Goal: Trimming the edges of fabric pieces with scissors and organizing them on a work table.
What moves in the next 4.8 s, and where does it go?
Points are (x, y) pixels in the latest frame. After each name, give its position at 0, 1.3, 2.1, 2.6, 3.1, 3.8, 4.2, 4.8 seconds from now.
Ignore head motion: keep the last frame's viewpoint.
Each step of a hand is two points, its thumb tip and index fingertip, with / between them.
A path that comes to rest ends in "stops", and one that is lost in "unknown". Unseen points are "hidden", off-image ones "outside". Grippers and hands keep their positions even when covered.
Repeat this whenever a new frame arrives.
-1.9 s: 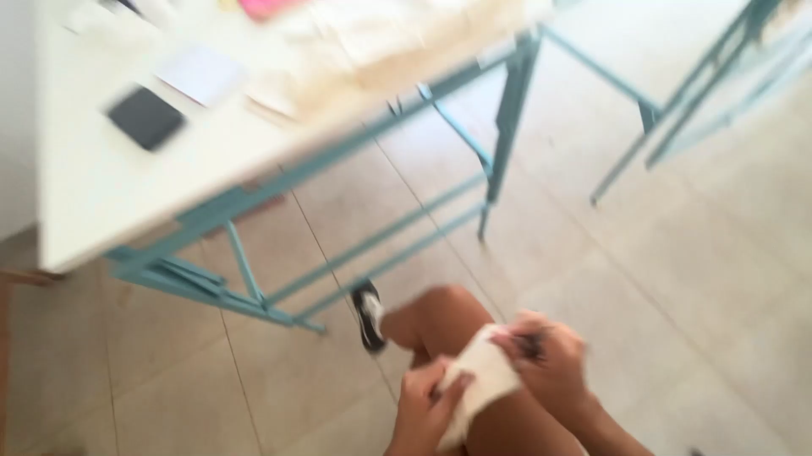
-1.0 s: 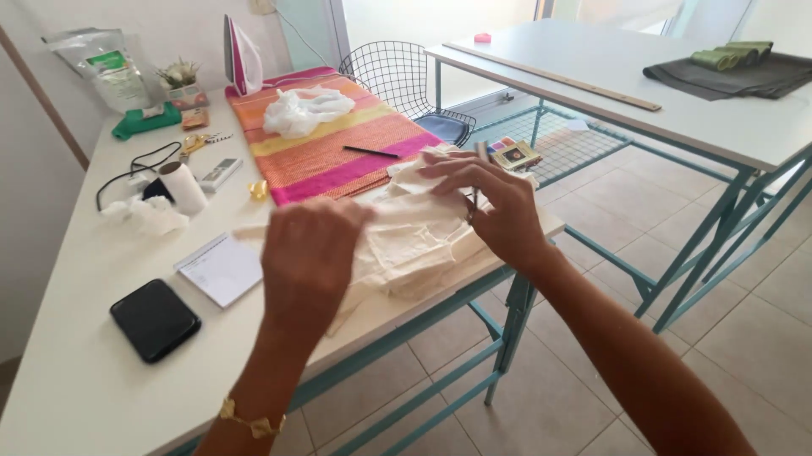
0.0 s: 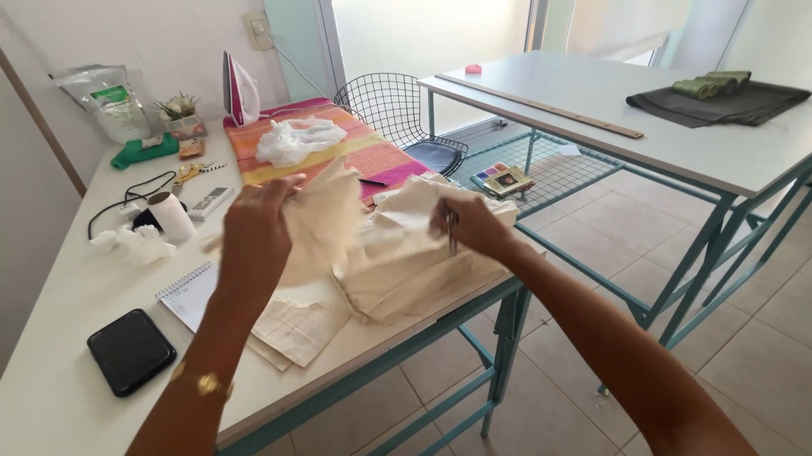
small metal scissors: (452, 231) outside outside outside outside outside outside outside
cream fabric piece with frayed edges and seam: (317, 228) outside outside outside outside outside outside outside
left hand: (276, 204)/(303, 178) outside outside outside outside outside outside outside
right hand: (430, 225)/(436, 221) outside outside outside outside outside outside outside

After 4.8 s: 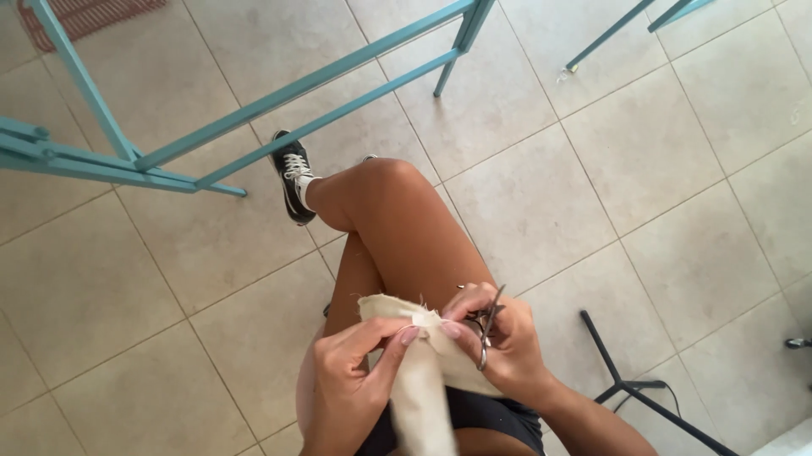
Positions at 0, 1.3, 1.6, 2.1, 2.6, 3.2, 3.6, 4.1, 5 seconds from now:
small metal scissors: (487, 326) (481, 360) (480, 357) (496, 322) (510, 334) (481, 371) (483, 357) (514, 310) (487, 374)
cream fabric piece with frayed edges and seam: (419, 348) (430, 335) (429, 331) (429, 340) (424, 344) (419, 332) (415, 332) (427, 347) (420, 330)
left hand: (411, 330)/(415, 339) (449, 350)/(447, 351) (452, 352)/(450, 354) (450, 361)/(448, 368) (450, 358)/(436, 371) (445, 358)/(440, 358) (452, 361)/(450, 359) (429, 365)/(432, 370) (454, 357)/(455, 359)
right hand: (447, 325)/(451, 323) (473, 411)/(505, 378) (472, 400)/(506, 371) (455, 349)/(465, 339) (459, 351)/(470, 346) (469, 424)/(504, 386) (471, 401)/(504, 381) (467, 328)/(494, 329) (473, 435)/(509, 394)

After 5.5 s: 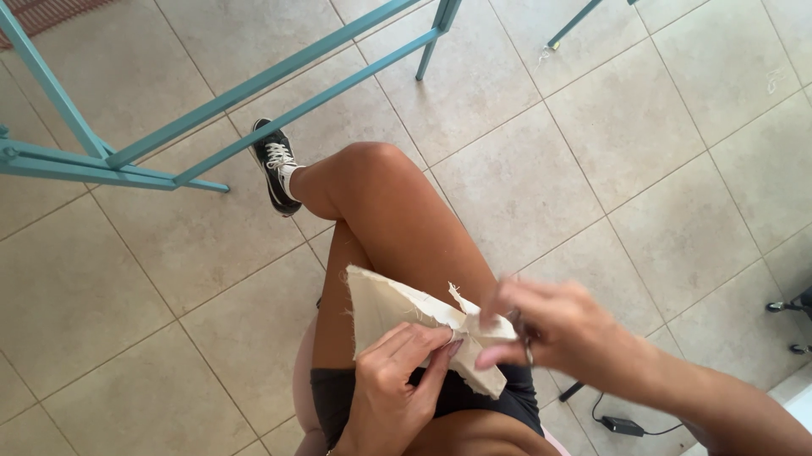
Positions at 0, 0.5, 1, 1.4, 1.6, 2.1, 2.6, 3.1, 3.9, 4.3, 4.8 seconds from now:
small metal scissors: (521, 332) (521, 295) (493, 358) (480, 345) (481, 345) (488, 341) (524, 302) (522, 337) (586, 340) (486, 353) (532, 336)
cream fabric piece with frayed edges and seam: (416, 314) (422, 321) (416, 308) (413, 308) (411, 309) (413, 308) (422, 318) (410, 311) (425, 304) (427, 295) (426, 296)
left hand: (452, 340)/(453, 342) (438, 347)/(435, 352) (451, 336)/(449, 336) (451, 339)/(451, 336) (447, 339)/(449, 335) (448, 341)/(452, 337) (419, 344)/(425, 348) (515, 387)/(448, 348) (450, 332)/(450, 335) stops
right hand: (483, 371)/(494, 330) (475, 316)/(497, 315) (483, 425)/(519, 378) (473, 402)/(512, 362) (477, 398)/(514, 361) (476, 393)/(506, 355) (478, 324)/(493, 320) (471, 354)/(476, 345) (537, 344)/(523, 353) (464, 403)/(502, 364) (483, 365)/(496, 326)

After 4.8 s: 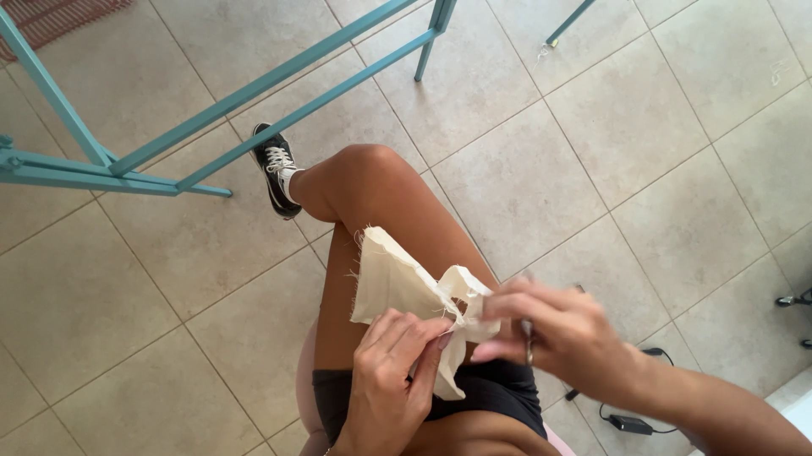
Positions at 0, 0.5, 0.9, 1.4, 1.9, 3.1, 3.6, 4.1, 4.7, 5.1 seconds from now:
small metal scissors: (525, 332) (520, 304) (538, 313) (483, 353) (481, 351) (530, 316) (481, 358) (480, 357) (480, 355) (527, 338)
cream fabric piece with frayed edges and seam: (419, 294) (416, 302) (427, 299) (426, 290) (428, 293) (449, 316) (436, 302) stops
left hand: (445, 331)/(449, 329) (427, 334)/(426, 346) (447, 332)/(445, 336) (446, 331)/(450, 334) (452, 334)/(453, 337) (452, 344)/(443, 354) (439, 339)/(442, 347) (437, 338)/(444, 345) (440, 340)/(446, 345) (444, 344)/(446, 349)
right hand: (477, 362)/(490, 323) (472, 331)/(490, 323) (485, 323)/(499, 296) (460, 404)/(494, 365) (461, 396)/(492, 359) (477, 317)/(497, 300) (462, 408)/(498, 366) (463, 401)/(499, 364) (462, 399)/(498, 362) (480, 381)/(492, 338)

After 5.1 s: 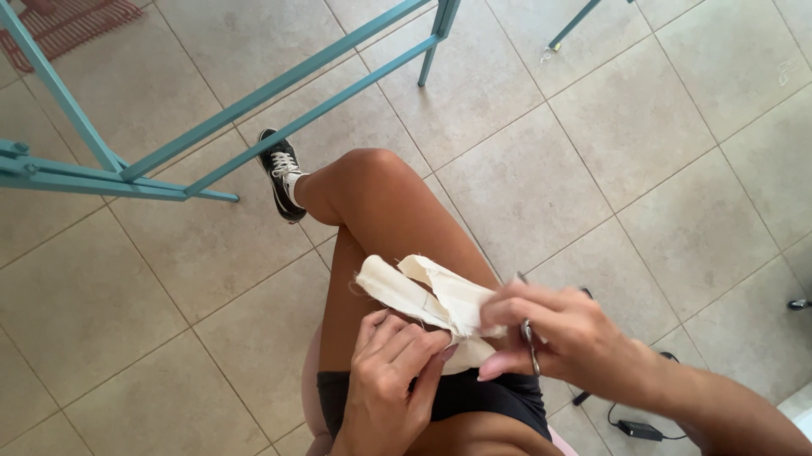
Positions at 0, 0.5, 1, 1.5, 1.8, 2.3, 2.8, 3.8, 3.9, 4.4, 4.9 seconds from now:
small metal scissors: (528, 336) (509, 315) (522, 348) (531, 283) (471, 334) (476, 334) (508, 303) (464, 347) (467, 347) (510, 315) (522, 323)
cream fabric piece with frayed edges and seam: (438, 304) (427, 310) (432, 330) (436, 279) (435, 266) (437, 272) (439, 286) (445, 275) (445, 276) (441, 277) (437, 299)
left hand: (446, 342)/(447, 347) (404, 350)/(409, 363) (442, 371)/(439, 378) (444, 281)/(446, 284) (442, 295)/(449, 296) (448, 304)/(453, 302) (439, 309)/(439, 310) (442, 314)/(448, 314) (442, 317)/(449, 314) (445, 319)/(450, 318) (444, 340)/(425, 325)
right hand: (482, 378)/(493, 336) (472, 347)/(491, 325) (479, 379)/(499, 358) (485, 290)/(506, 279) (440, 371)/(474, 342) (443, 362)/(478, 348) (463, 313)/(478, 304) (429, 382)/(465, 356) (431, 380)/(466, 354) (461, 337)/(468, 288) (474, 327)/(480, 330)

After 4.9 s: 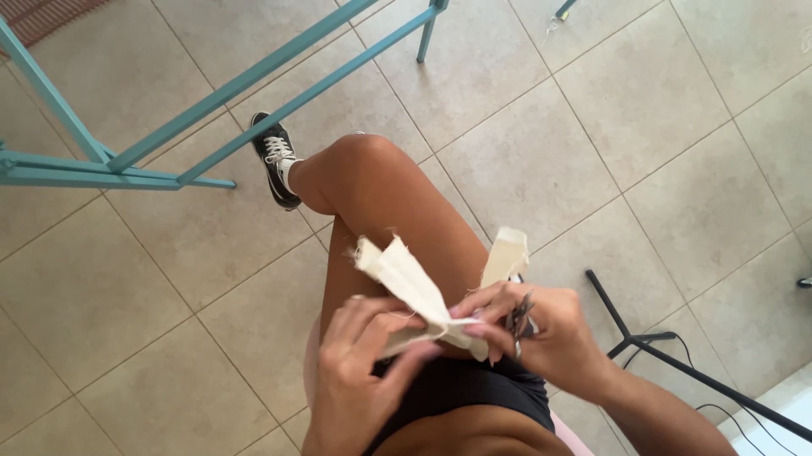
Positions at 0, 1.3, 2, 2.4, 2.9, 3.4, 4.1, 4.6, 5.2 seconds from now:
small metal scissors: (521, 323) (460, 345) (517, 306) (502, 311) (468, 359) (466, 356) (472, 359) (500, 337) (491, 311)
cream fabric piece with frayed edges and seam: (431, 298) (444, 293) (436, 309) (437, 327) (440, 305) (438, 303) (435, 307) (421, 317) (422, 328)
left hand: (439, 342)/(419, 326) (432, 334)/(435, 335) (403, 343)/(409, 352) (438, 353)/(432, 363) (425, 345)/(428, 353) (424, 344)/(426, 355) (427, 349)/(430, 357) (418, 355)/(427, 357) (435, 367)/(434, 370)
right hand: (471, 328)/(477, 330) (443, 388)/(483, 358) (464, 324)/(484, 315) (455, 327)/(470, 318) (446, 405)/(485, 371) (444, 404)/(486, 365) (456, 405)/(476, 370) (449, 348)/(469, 341) (445, 330)/(453, 317)

